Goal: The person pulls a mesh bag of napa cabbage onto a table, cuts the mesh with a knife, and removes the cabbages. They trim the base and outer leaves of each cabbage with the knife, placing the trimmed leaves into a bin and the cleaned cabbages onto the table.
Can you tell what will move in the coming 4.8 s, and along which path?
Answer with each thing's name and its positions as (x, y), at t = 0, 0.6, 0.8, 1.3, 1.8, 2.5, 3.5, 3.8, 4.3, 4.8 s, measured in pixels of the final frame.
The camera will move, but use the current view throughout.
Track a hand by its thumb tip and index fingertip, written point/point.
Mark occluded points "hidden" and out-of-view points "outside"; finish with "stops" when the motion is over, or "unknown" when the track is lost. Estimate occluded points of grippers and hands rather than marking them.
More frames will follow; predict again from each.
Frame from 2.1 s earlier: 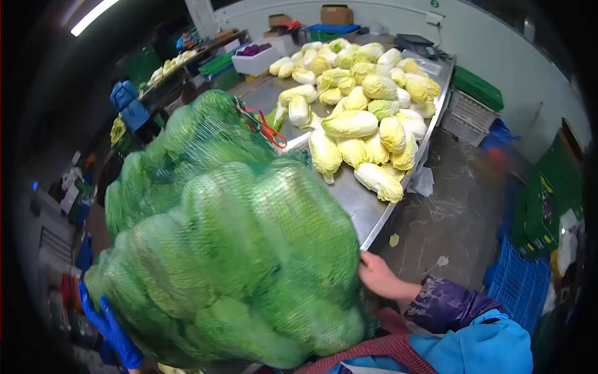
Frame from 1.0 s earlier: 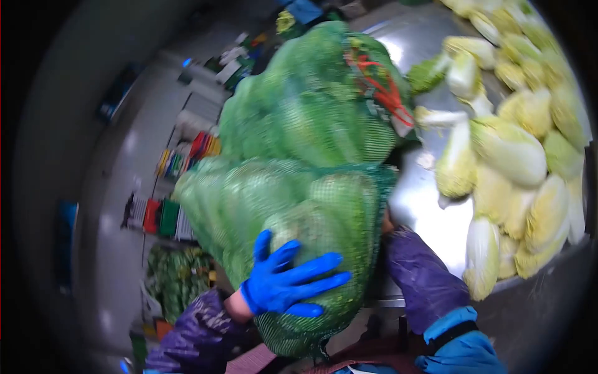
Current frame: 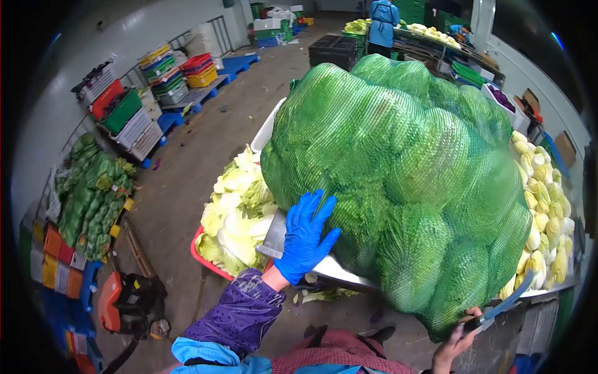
green mesh bag of cabbages: (397, 192) (390, 184) (396, 175) (399, 184) (409, 164) (421, 159) (408, 147) stops
curved knife: (500, 307) (484, 282) (490, 265) (506, 292) (503, 246) (516, 220) (250, 315) (104, 292) (264, 178) (268, 155)
left hand: (338, 233)/(336, 201) (346, 199)/(339, 173) (353, 185)/(344, 158) (385, 232)/(383, 209) (419, 176)/(412, 153) (427, 196)/(428, 171) (256, 258)/(252, 248) (237, 259)/(234, 251) (241, 263)/(230, 255) (234, 173)/(226, 165)
right hand: (462, 324)/(471, 311) (451, 291)/(468, 286) (462, 285)/(481, 273) (480, 297)/(485, 293) (490, 243)/(492, 247) (507, 223)/(515, 213) (151, 357)/(151, 352) (162, 309)/(146, 296) (278, 191)/(278, 186) (270, 165)/(275, 157)

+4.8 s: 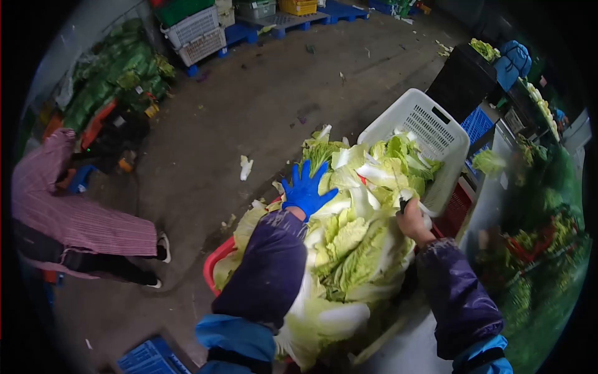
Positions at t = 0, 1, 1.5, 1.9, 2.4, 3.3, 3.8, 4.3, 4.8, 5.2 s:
curved knife: (399, 192) (348, 225) (460, 331) hidden hidden (527, 350) (531, 350) (535, 350) hidden hidden
left hand: (334, 192)/(325, 166) (308, 300)/(295, 273) (295, 306)/(289, 283) (372, 347)/(372, 325) outside/(352, 373) outside/(285, 361) unknown
right hand: (396, 211)/(407, 202) (348, 242)/(356, 232) (446, 364)/(453, 344) unknown

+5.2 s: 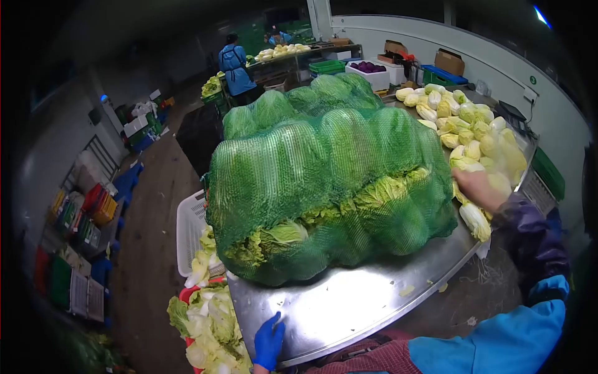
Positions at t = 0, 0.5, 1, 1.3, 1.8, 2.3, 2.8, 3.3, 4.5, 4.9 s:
curved knife: (367, 206) (379, 222) (387, 266) (396, 274) (288, 234) (339, 313) (333, 270) (282, 315) (294, 296) hidden
napa cabbage: (282, 237) (282, 237) (282, 237) (282, 237) (281, 248) (306, 291) (319, 298) (259, 323) (263, 316) (264, 298)
round light green cabbage leaf: hidden hidden (344, 273) (336, 282) (330, 283) stops
left hand: (284, 326)/(277, 314) (356, 251)/(341, 235) (362, 287)/(352, 291) (325, 308)/(323, 302) (273, 244)/(249, 236) (279, 317)/(266, 311) (324, 316)/(291, 292) (275, 352)/(239, 326) (272, 330)/(241, 306) (275, 317)/(242, 294)
right hand: (460, 183)/(459, 177) (392, 243)/(396, 233) (404, 279)/(408, 272) (412, 288)/(418, 279) (293, 251)/(302, 237) (343, 326)/(335, 305) (328, 290)/(333, 279) (295, 336)/(291, 326) (299, 305)/(296, 291) (292, 290)/(284, 282)

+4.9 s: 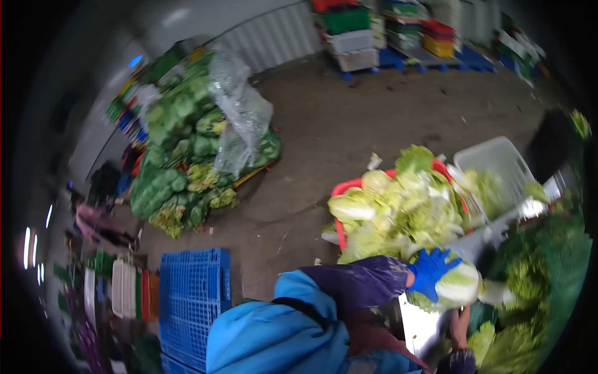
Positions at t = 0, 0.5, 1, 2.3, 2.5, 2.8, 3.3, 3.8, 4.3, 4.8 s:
curved knife: hidden hidden hidden (484, 260) (483, 276) (471, 279) (486, 320) (424, 331) (443, 343) (456, 334)
napa cabbage: (448, 282) (456, 273) (453, 262) (438, 282) (435, 289) (436, 277) (405, 267) (397, 317) (388, 330) (390, 318)
left hand: (427, 302)/(456, 258) (449, 294)/(464, 246) (459, 255)/(459, 231) (411, 239)/(415, 214) (421, 265)/(429, 212) (436, 301)/(444, 236) (398, 227)/(425, 241) (399, 341)/(433, 288) (387, 361)/(426, 310) (383, 349)/(421, 290)
right hand: (453, 309)/(461, 298) (473, 293)/(482, 278) (462, 277)/(474, 265) (460, 282)/(473, 268) (446, 301)/(467, 278) (439, 318)/(467, 281) (473, 334)/(492, 322) (443, 349)/(454, 337) (450, 343)/(463, 336) (452, 347)/(464, 337)

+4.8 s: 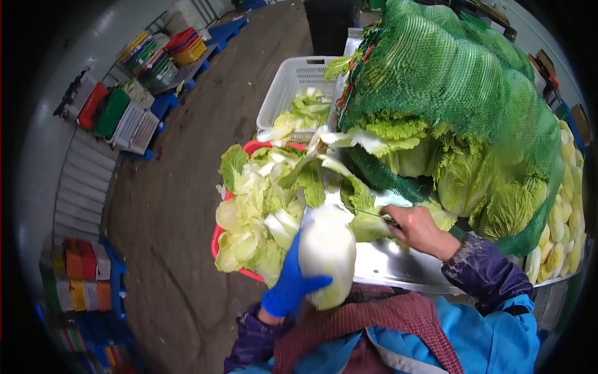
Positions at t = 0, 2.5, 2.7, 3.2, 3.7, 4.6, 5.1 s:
curved knife: (378, 216) hidden hidden (389, 202) (402, 234) (375, 194) (376, 188)
napa cabbage: (327, 257) hidden (321, 230) (361, 234) (362, 232) (343, 244) (345, 237)
broad pale cabbage leaf: hidden hidden hidden (307, 260) (280, 221) stops

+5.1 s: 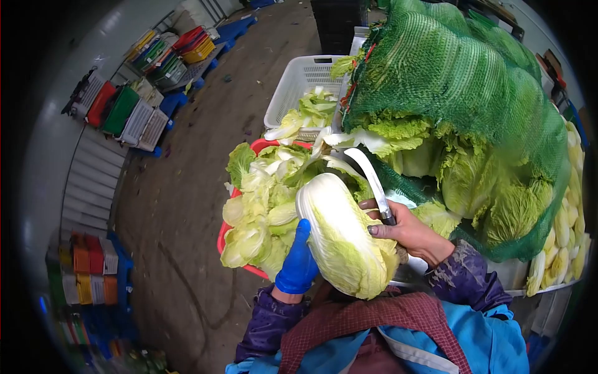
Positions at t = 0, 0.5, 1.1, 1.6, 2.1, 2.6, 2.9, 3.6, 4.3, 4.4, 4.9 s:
curved knife: (376, 187) (357, 189) (366, 178) (377, 192) (379, 189) (382, 186) (356, 192) (362, 191) (358, 203) (359, 199) (343, 204)
napa cabbage: (344, 236) (336, 243) (324, 248) (359, 244) (387, 244) (356, 240) (348, 232) (336, 240) (321, 242) (323, 243) (327, 250)
white and yellow cabbage leaf: hidden (371, 252) (362, 199) hidden hidden hidden hidden (388, 206) stops
narrow white cabbage leaf: hidden hidden hidden (319, 232) (304, 260) (261, 238) stops
left hand: (303, 221)/(323, 209) (295, 218)/(324, 205) (288, 234)/(323, 217) (336, 246)/(329, 202) (316, 224)/(332, 196) (320, 218)/(353, 211) (335, 224)/(335, 201) (297, 222)/(334, 211) (293, 226)/(309, 212) (292, 226)/(305, 210) (323, 240)/(301, 203)
right hand: (367, 231)/(360, 207) (360, 241)/(352, 208) (366, 213)/(367, 184) (372, 242)/(364, 200) (403, 229)/(372, 217) (377, 228)/(372, 202) (358, 234)/(361, 194) (358, 231)/(357, 203) (349, 249)/(348, 222) (347, 252)/(348, 220) (347, 251)/(344, 213)

